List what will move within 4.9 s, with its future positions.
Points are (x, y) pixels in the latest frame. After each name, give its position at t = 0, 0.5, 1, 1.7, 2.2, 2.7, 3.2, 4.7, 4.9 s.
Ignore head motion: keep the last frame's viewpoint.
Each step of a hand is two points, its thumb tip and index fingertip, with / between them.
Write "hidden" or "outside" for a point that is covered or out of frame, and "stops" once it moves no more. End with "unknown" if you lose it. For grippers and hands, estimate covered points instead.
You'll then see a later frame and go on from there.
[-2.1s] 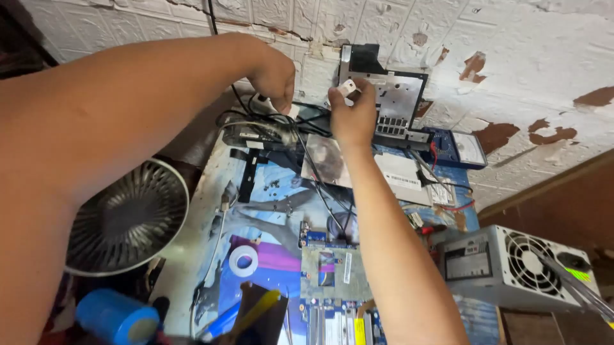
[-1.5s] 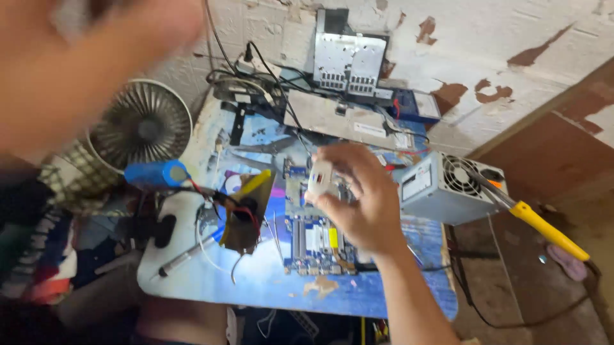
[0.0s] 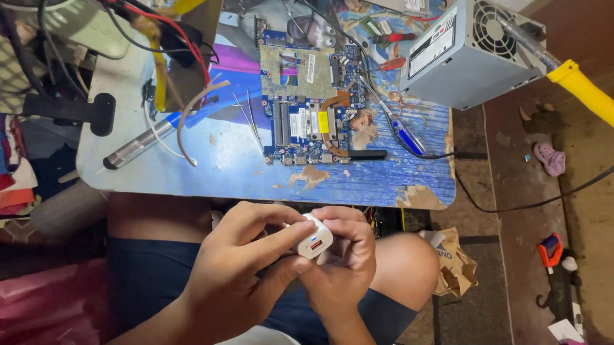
white USB wall charger: (314, 239) (316, 243) (317, 245) (318, 257) (321, 258) (317, 259) (279, 255) (221, 270) (223, 268)
curved metal tweezers: (251, 124) (251, 124) (251, 124) (251, 124) (251, 124) (251, 124) (251, 124) (242, 112) (290, 121)
left hand: (304, 257)/(311, 226) (300, 256)/(316, 228) (298, 256)/(315, 226) (300, 263)/(320, 236) (302, 265)/(322, 238) (302, 263)/(317, 236) (278, 265)/(289, 236) (256, 268)/(246, 264) (258, 264)/(248, 262)
right hand: (304, 265)/(327, 229) (296, 260)/(334, 240) (295, 257)/(334, 245) (291, 268)/(338, 257) (293, 268)/(335, 255) (289, 263)/(332, 256) (274, 265)/(295, 248) (251, 120)/(255, 117) (293, 144)/(293, 119)

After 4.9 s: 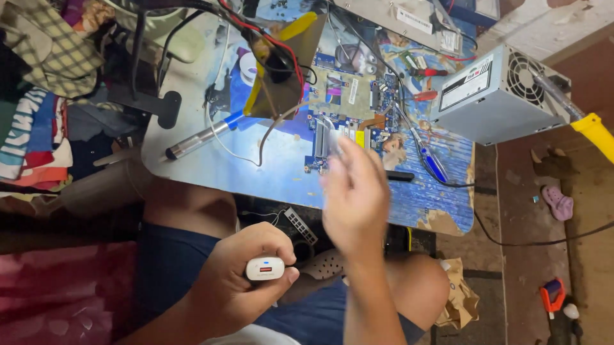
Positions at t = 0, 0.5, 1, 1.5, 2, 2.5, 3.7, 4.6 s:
white USB wall charger: (265, 268) (306, 271) (308, 274) (308, 275) (310, 254) stops
curved metal tweezers: (337, 142) (358, 305) (350, 312) (343, 310) (343, 285) (337, 282) stops
left hand: (295, 269)/(289, 265) (331, 279)/(325, 274) (330, 280)/(326, 274) (325, 282)/(327, 274) (328, 262)/(326, 256) (312, 261)/(325, 254) (316, 261)/(324, 258) (322, 263)/(325, 263)
right hand: (337, 163)/(338, 140) (343, 303)/(345, 288) (337, 309)/(340, 301) (330, 303)/(330, 297) (332, 286)/(333, 275) (325, 283)/(327, 274) stops

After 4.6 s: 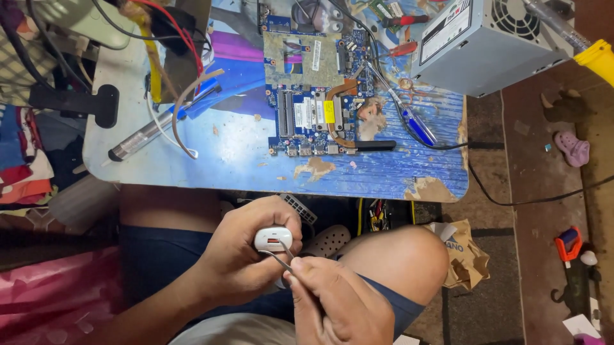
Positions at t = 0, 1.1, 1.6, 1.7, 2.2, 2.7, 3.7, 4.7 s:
white USB wall charger: (273, 240) (277, 240) (275, 245) (275, 245) (280, 235) (287, 237) (291, 240) (290, 241)
curved metal tweezers: (293, 271) (296, 272) (298, 272) (297, 271) (299, 265) (320, 270) (313, 266) (312, 263)
left hand: (290, 249)/(292, 249) (293, 248)/(296, 247) (297, 254)/(294, 252) (296, 253)/(293, 252) (290, 246)/(296, 244) (305, 248)/(309, 243) (299, 257)/(310, 246) (300, 255)/(308, 244)
right hand: (292, 271)/(293, 265) (293, 271)/(295, 266) (300, 271)/(302, 269) (306, 270)/(300, 270) (301, 270)/(299, 266) (319, 275)/(325, 257) (309, 269)/(314, 251) (309, 267)/(310, 251)

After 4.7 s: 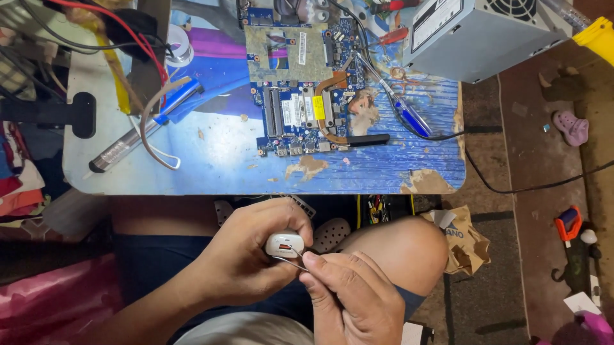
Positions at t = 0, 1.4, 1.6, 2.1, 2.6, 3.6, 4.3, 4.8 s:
white USB wall charger: (285, 245) (284, 256) (284, 259) (291, 253) (290, 253) (305, 240) (291, 192) (291, 189)
curved metal tweezers: (307, 268) (299, 278) (301, 280) (313, 278) (308, 275) (325, 256) (312, 217) (311, 212)
left hand: (296, 259)/(303, 248) (298, 268)/(303, 264) (295, 272)/(304, 267) (303, 262)/(312, 260) (303, 261)/(312, 260) (308, 254)/(326, 251) (310, 200)/(309, 199) (308, 194)/(308, 193)
right hand: (304, 272)/(305, 256) (310, 286)/(305, 273) (314, 286)/(308, 275) (332, 275)/(320, 271) (320, 282)/(314, 265) (333, 263)/(328, 250) (318, 224)/(317, 208) (316, 219)/(316, 202)

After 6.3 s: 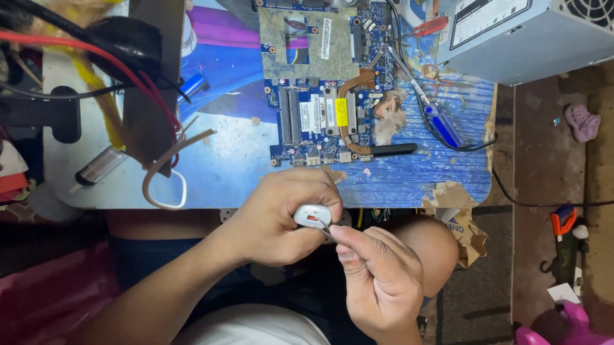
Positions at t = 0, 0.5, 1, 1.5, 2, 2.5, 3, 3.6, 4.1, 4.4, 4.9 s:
curved metal tweezers: (331, 237) (330, 239) (342, 251) (338, 256) (328, 237) (326, 233) (324, 234) (324, 236) stops
right hand: (343, 248)/(338, 227) (339, 250)/(339, 232) (353, 251)/(348, 241) (349, 241)/(335, 244) (341, 225)/(335, 237) (338, 223)/(328, 229) (336, 224)/(328, 225) (335, 224)/(325, 231) (334, 224)/(325, 239) (335, 226)/(325, 248) (336, 228)/(328, 236)

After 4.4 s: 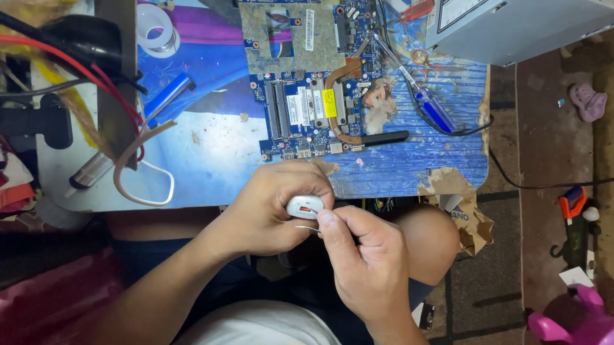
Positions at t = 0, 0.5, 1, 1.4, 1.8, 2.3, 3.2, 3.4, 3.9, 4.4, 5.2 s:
right hand: (327, 215)/(320, 238) (327, 217)/(320, 225) (324, 214)/(316, 222) (323, 215)/(320, 230) (324, 215)/(322, 236) (324, 218)/(318, 240) (325, 217)/(322, 234) (325, 216)/(325, 237) (324, 218)/(325, 245) (324, 219)/(317, 236) (326, 215)/(331, 241)

